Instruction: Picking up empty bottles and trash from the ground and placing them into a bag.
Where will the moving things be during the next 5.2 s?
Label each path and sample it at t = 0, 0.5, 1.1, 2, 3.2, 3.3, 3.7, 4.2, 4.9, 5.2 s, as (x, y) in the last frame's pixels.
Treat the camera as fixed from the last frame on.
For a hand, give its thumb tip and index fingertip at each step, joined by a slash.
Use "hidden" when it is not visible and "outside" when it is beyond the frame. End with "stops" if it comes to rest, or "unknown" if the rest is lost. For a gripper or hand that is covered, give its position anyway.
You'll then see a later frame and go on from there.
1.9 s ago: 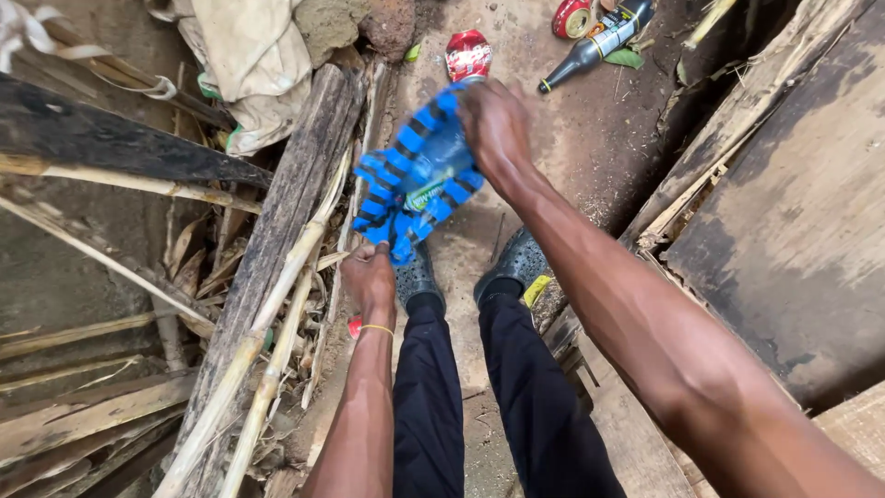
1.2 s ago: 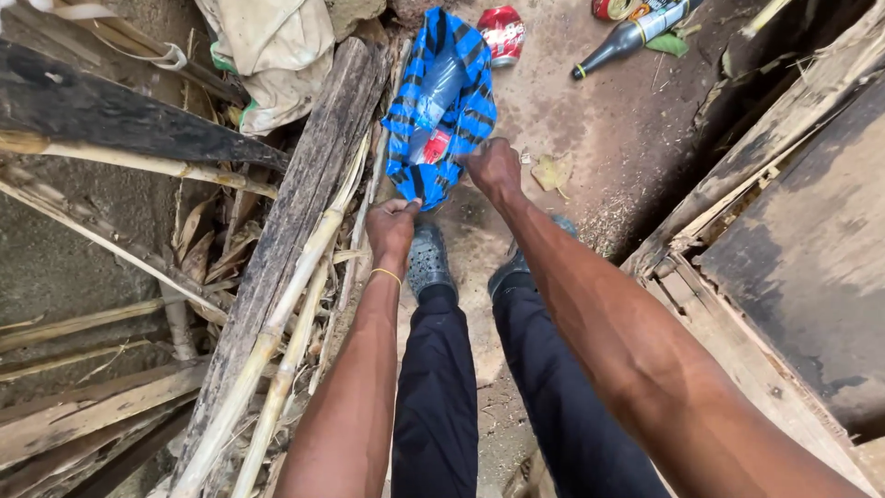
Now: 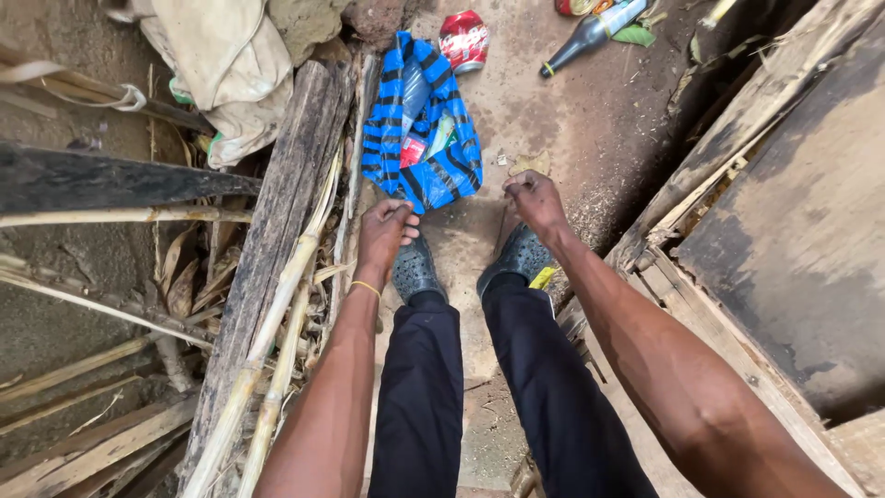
dark plastic bottle with yellow-trimmed label: (592, 35) (592, 35) (592, 35) (681, 203) hidden hidden hidden hidden hidden hidden
left hand: (408, 206)/(411, 211) (453, 155)/(459, 155) (492, 121)/(493, 108) (619, 269)/(587, 235) unknown
right hand: (509, 187)/(505, 188) (581, 137)/(591, 106) (590, 44)/(587, 29) (621, 299)/(655, 240) unknown

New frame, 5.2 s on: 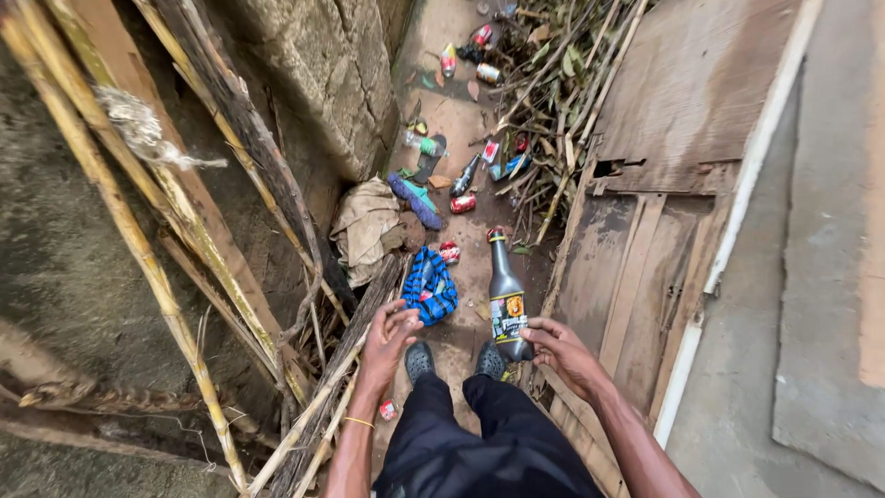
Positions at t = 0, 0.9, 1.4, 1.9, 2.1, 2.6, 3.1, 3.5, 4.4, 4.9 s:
dark plastic bottle with yellow-trimmed label: (507, 297) (427, 281) (426, 289) stops
left hand: (412, 318)/(403, 301) (418, 308)/(415, 301) (411, 316)/(409, 311) (415, 299)/(416, 301) (413, 304)/(414, 307) (413, 312)/(414, 315) (415, 302)/(416, 305) (421, 315)/(419, 320) (395, 357)/(401, 353) (430, 386)/(439, 379)
right hand: (524, 331)/(518, 325) (428, 279)/(439, 286) (437, 291)/(443, 294) (433, 296)/(438, 302) (438, 301)/(438, 305) (437, 308)/(438, 312) (442, 297)/(443, 302) (440, 301)/(443, 307) (469, 348)/(465, 351) (499, 375)/(492, 372)

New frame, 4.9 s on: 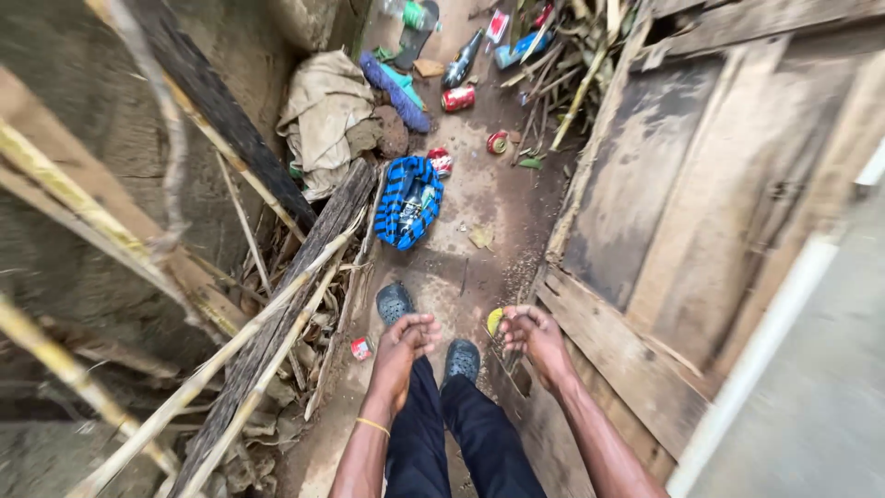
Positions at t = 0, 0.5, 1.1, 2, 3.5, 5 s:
clear plastic bottle with green label: (412, 14) (412, 14) (412, 14) (412, 14) (412, 14) (437, 33)
left hand: (418, 330)/(430, 320) (388, 413)/(404, 392) (357, 366)/(385, 352) outside (417, 19)/(416, 18) (438, 15)/outside
right hand: (515, 317)/(505, 312) (640, 388)/(617, 373) (656, 359)/(626, 342) outside (443, 8)/(442, 10) (470, 6)/outside

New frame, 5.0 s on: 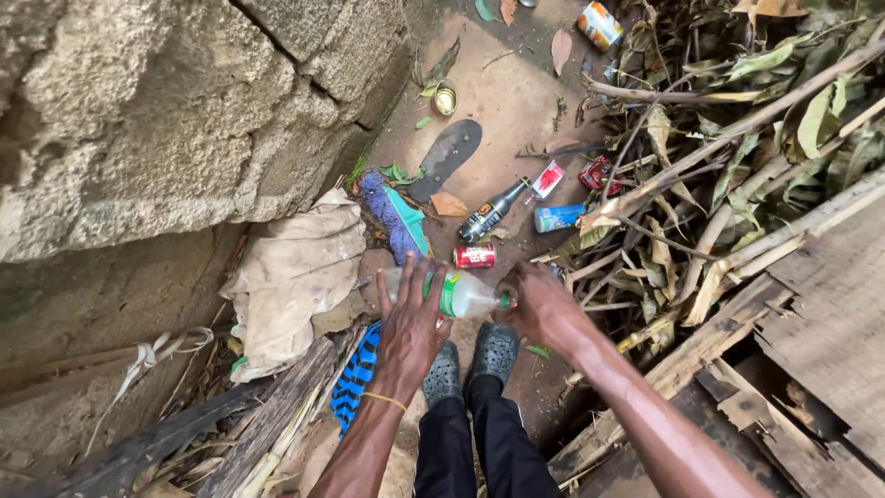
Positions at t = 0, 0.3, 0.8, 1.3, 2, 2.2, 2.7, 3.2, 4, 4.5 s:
blue and black striped plastic bag: (358, 376) (358, 376) (358, 376) (358, 376) (358, 376) (358, 376) (390, 389) (377, 414) (365, 405) (371, 405)
clear plastic bottle with green label: (445, 292) (438, 302) (480, 395) outside outside (393, 495) (413, 477) outside (357, 488) (359, 438)
left hand: (446, 324)/(439, 262) (453, 333)/(435, 291) (487, 408)/(474, 350) (456, 475)/(448, 419) outside/(333, 490) (348, 462)/(334, 448) (388, 351)/(389, 333) (381, 367)/(383, 361) (367, 378)/(384, 370) (360, 388)/(379, 380)
right hand: (497, 323)/(500, 288) (499, 313)/(506, 261) (527, 459)/(516, 385) outside/(509, 456) outside/(460, 475) (440, 490)/(456, 460) (443, 484)/(458, 461) outside/(446, 473) (380, 468)/(388, 466) (364, 414)/(368, 410)

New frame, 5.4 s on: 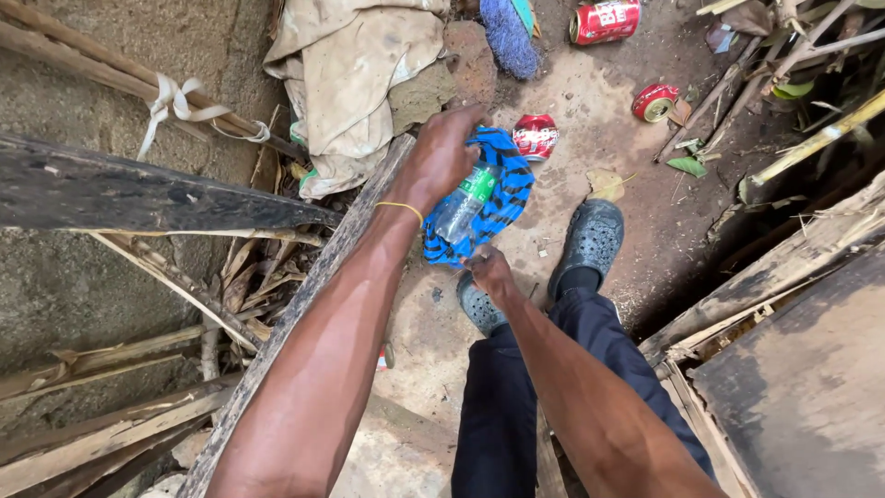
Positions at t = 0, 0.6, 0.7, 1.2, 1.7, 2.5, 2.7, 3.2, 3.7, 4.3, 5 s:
blue and black striped plastic bag: (481, 196) (484, 223) (484, 230) (467, 248) (464, 222) (467, 213) stops
left hand: (471, 152)/(486, 126) (397, 214)/(398, 214) (392, 249)/(393, 248) (417, 318)/(420, 320) (425, 291)/(404, 284) (429, 307)/(411, 278) (448, 303)/(431, 267) (502, 181)/(471, 124) outside outside (568, 22)/(534, 1)
right hand: (466, 259)/(472, 251) (569, 282)/(566, 290) (586, 266)/(588, 278) (481, 162)/(481, 149) (486, 162)/(472, 115) (617, 266)/(620, 232) (678, 288)/(681, 250) (752, 162)/(751, 120) outside outside outside

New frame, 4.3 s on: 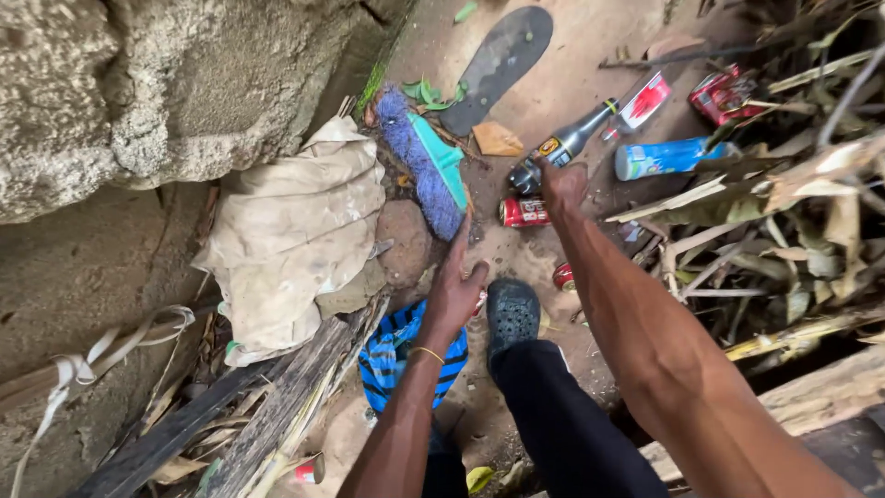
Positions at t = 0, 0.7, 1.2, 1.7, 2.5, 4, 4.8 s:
dark plastic bottle with yellow-trimmed label: (557, 148) (554, 235) outside hidden hidden hidden hidden
left hand: (488, 265)/(468, 213) (505, 336)/(478, 290) outside unknown
right hand: (537, 159)/(558, 178) (560, 287)/(563, 252) outside unknown

